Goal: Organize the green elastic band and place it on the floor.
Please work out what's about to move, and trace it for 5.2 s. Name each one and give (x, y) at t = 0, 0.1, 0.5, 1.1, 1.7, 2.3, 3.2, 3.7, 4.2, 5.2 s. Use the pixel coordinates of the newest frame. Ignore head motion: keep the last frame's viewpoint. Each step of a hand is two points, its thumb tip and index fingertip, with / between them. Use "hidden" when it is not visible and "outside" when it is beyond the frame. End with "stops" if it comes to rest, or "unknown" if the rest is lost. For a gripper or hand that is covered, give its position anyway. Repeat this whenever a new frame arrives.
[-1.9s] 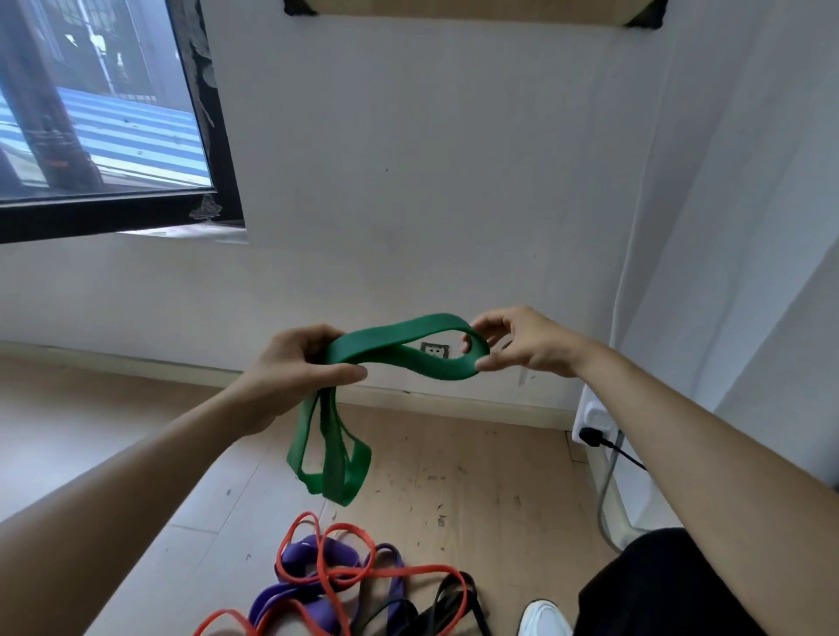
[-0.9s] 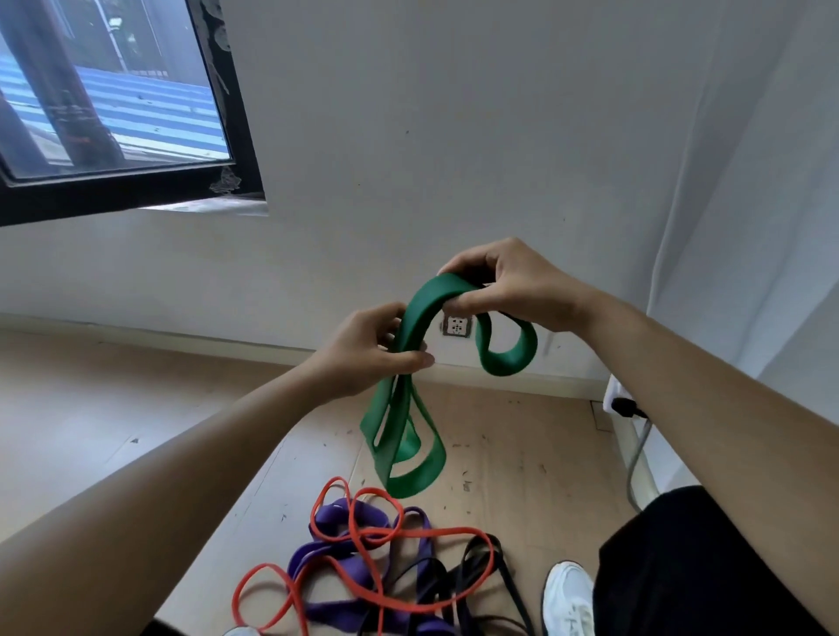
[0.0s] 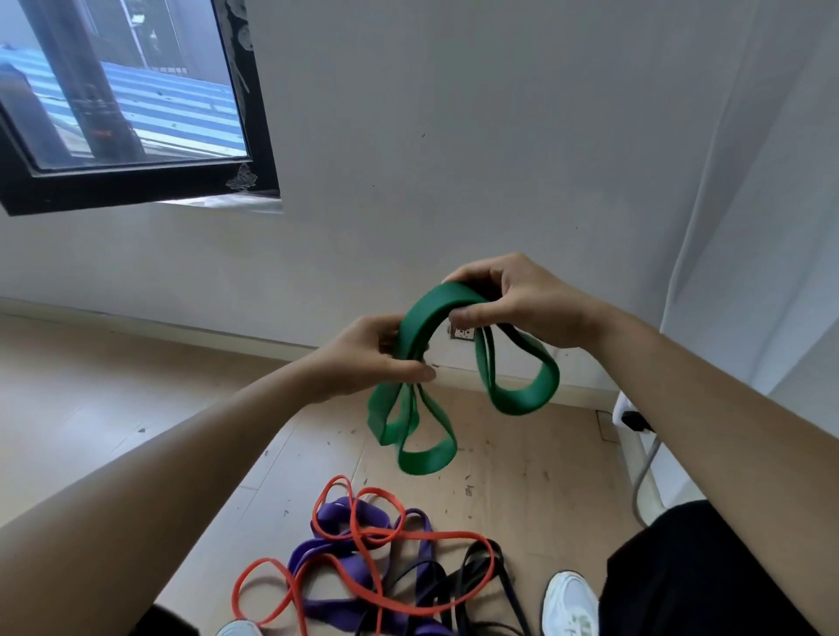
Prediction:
green elastic band: (429, 315) (434, 309) (430, 324) (430, 343) (434, 307) (439, 313) (471, 387) (422, 378) (414, 376) (440, 403)
left hand: (434, 372)/(429, 348) (433, 358)/(427, 337) (450, 349)/(439, 320) (422, 373)/(419, 351) (435, 337)/(430, 309) (443, 325)/(439, 305) (501, 412)/(446, 324) (427, 394)/(420, 349) (411, 384)/(411, 368) (425, 424)/(429, 391)
right hand: (454, 320)/(442, 305) (471, 313)/(457, 299) (443, 351)/(437, 330) (445, 355)/(438, 339) (452, 312)/(446, 297) (450, 333)/(447, 320) (476, 329)/(463, 314) (482, 329)/(465, 316) (461, 366)/(454, 357) (467, 413)/(476, 405)

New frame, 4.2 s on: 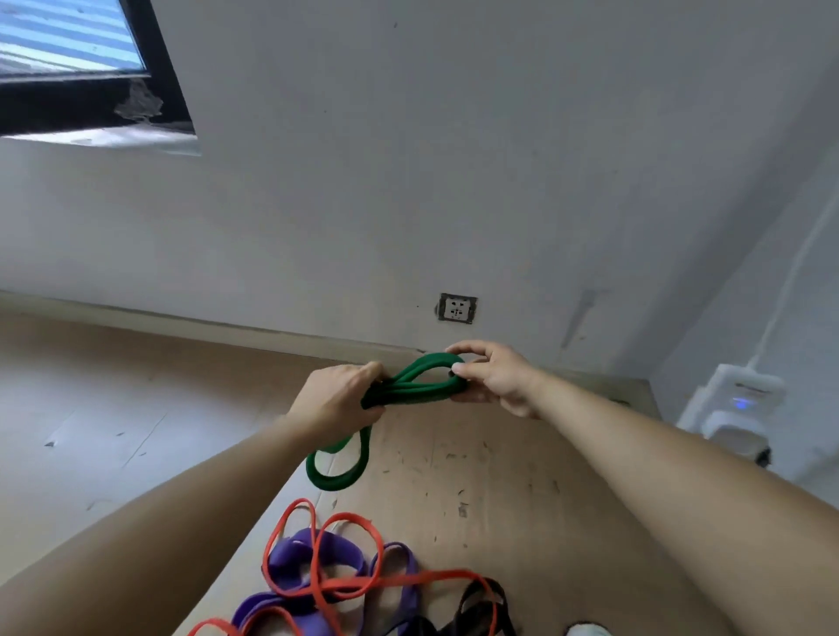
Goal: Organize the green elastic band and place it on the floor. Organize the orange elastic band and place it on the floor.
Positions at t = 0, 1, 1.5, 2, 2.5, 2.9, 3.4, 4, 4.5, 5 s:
green elastic band: (388, 391) (426, 402) (419, 411) stops
orange elastic band: (328, 581) (328, 581) (328, 581) (341, 626) outside outside outside (394, 630) (379, 506) (333, 498)
left hand: (384, 398)/(384, 373) (408, 427)/(412, 385) (372, 521)/(372, 502) (325, 618)/(331, 615) (305, 544)/(310, 549) (270, 427)/(278, 430) (301, 361)/(329, 360) (291, 315)/(311, 338) (413, 369)/(434, 363) (391, 430)/(389, 441)
right hand: (454, 372)/(445, 358) (460, 411)/(470, 398) (434, 523)/(435, 512) (451, 617)/(450, 616) (375, 587)/(360, 518) (314, 431)/(319, 437) (394, 274)/(387, 293) (446, 345)/(430, 368) (449, 232)/(427, 264) (529, 209)/(557, 224)

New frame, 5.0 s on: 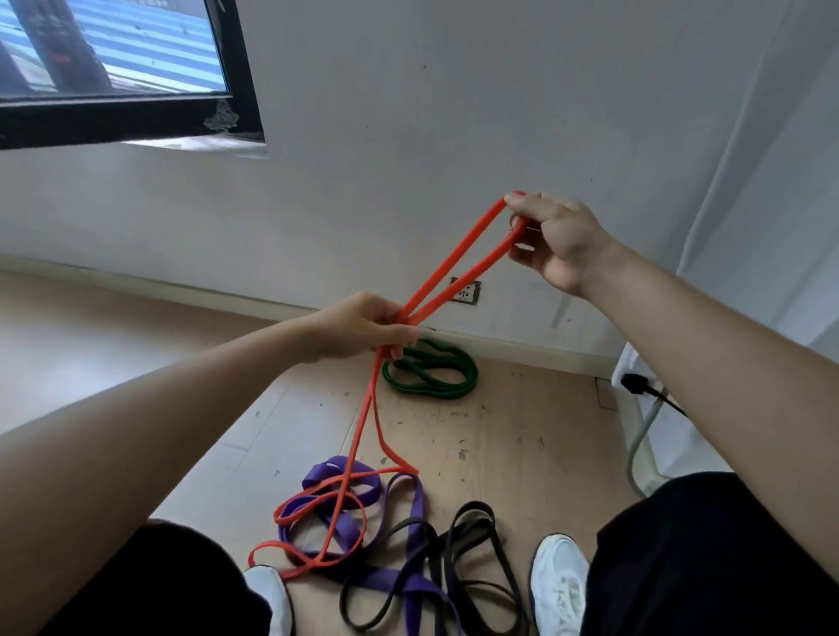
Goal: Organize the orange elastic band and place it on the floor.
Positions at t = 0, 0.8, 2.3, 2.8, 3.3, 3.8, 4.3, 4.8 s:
orange elastic band: (375, 383) (338, 268) (322, 315) (338, 324) (351, 350) (373, 317) (380, 319) (368, 338)
left hand: (416, 333)/(413, 343) (343, 251)/(355, 259) (371, 275)/(373, 269) (380, 281)/(393, 273) (399, 300)/(402, 284) (388, 265)/(409, 279) (409, 261)/(423, 281) (399, 270)/(409, 297)
right hand: (505, 199)/(520, 207) (494, 279)/(479, 257) (516, 237)/(510, 254) (470, 266)/(451, 283) (412, 295)/(404, 298) (467, 223)/(454, 227) (436, 269)/(427, 256) (442, 282)/(431, 289)

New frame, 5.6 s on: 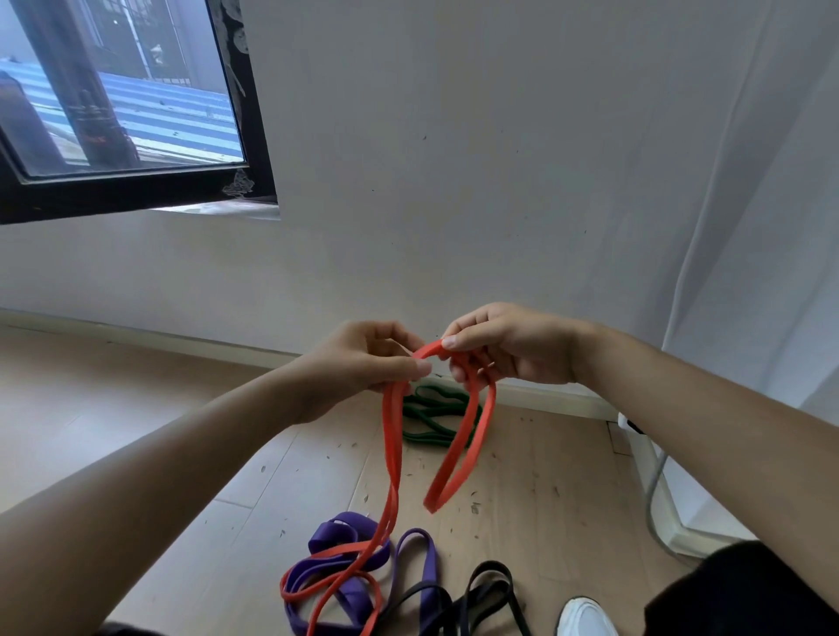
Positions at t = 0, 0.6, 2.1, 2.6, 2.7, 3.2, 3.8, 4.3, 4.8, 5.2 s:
orange elastic band: (395, 417) (377, 403) (344, 372) (349, 388) (354, 389) (374, 385) (377, 399) (405, 354) (406, 328) (400, 240)
left hand: (432, 368)/(424, 363) (415, 330)/(419, 324) (363, 301)/(373, 298) (388, 349)/(386, 363) (392, 351)/(392, 360) (394, 340)/(401, 339) (412, 346)/(411, 363) (429, 314)/(452, 318) (427, 299)/(434, 304) (413, 188)/(429, 188)
right hand: (443, 350)/(441, 363) (425, 349)/(416, 341) (426, 342)/(422, 343) (463, 339)/(450, 336) (464, 343)/(451, 339) (463, 355)/(453, 346) (449, 302)/(439, 304) (517, 214)/(509, 217) (559, 200)/(555, 207) (567, 205)/(560, 215)

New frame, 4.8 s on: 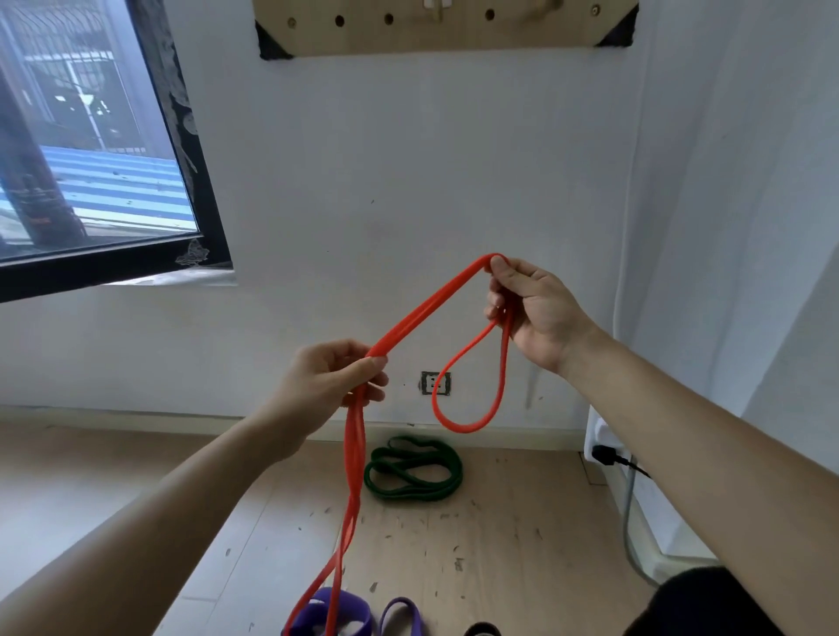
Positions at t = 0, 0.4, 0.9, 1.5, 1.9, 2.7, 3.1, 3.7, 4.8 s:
orange elastic band: (359, 393) (348, 308) (327, 354) (367, 414) (375, 366) (402, 340) (398, 348) (401, 324) (393, 361)
left hand: (377, 363)/(385, 367) (354, 263)/(370, 260) (344, 343)/(344, 333) (383, 359)/(382, 352) (375, 388)/(380, 381) (358, 356)/(371, 349) (389, 359)/(396, 352) (377, 398)/(389, 397) (322, 335)/(341, 338)
right hand: (490, 261)/(487, 268) (499, 264)/(495, 273) (477, 312)/(474, 317) (391, 366)/(384, 353) (427, 288)/(422, 282) (463, 396)/(450, 383) (416, 381)/(405, 364) (432, 283)/(419, 273) (417, 397)/(413, 391)

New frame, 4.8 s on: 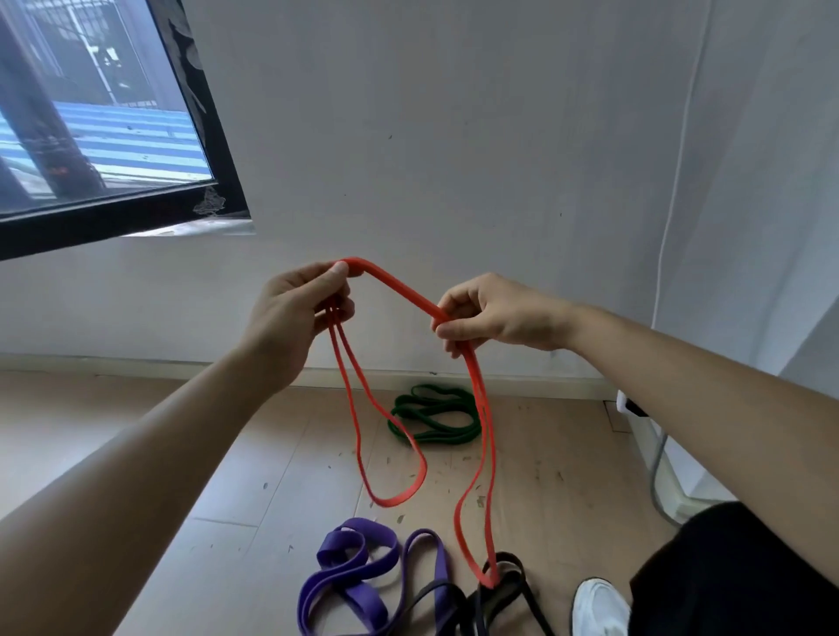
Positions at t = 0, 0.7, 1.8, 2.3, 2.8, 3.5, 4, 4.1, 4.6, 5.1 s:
orange elastic band: (417, 299) (398, 235) (390, 359) (409, 341) (403, 325) (362, 283) (384, 321) (385, 311) (398, 303) (390, 374)
left hand: (342, 271)/(362, 275) (368, 329)/(381, 329) (383, 308)/(398, 304) (430, 318)/(425, 306) (408, 367)/(409, 362) (354, 291)/(356, 287) (382, 315)/(389, 312) (388, 320)/(391, 312) (394, 331)/(395, 317) (385, 305)/(383, 295)
right hand: (441, 336)/(437, 330) (427, 236)/(419, 231) (391, 208)/(389, 205) (409, 171)/(400, 164) (489, 148)/(478, 148) (489, 374)/(482, 368) (390, 335)/(384, 317) (395, 324)/(395, 319) (439, 297)/(435, 293) (396, 350)/(390, 334)

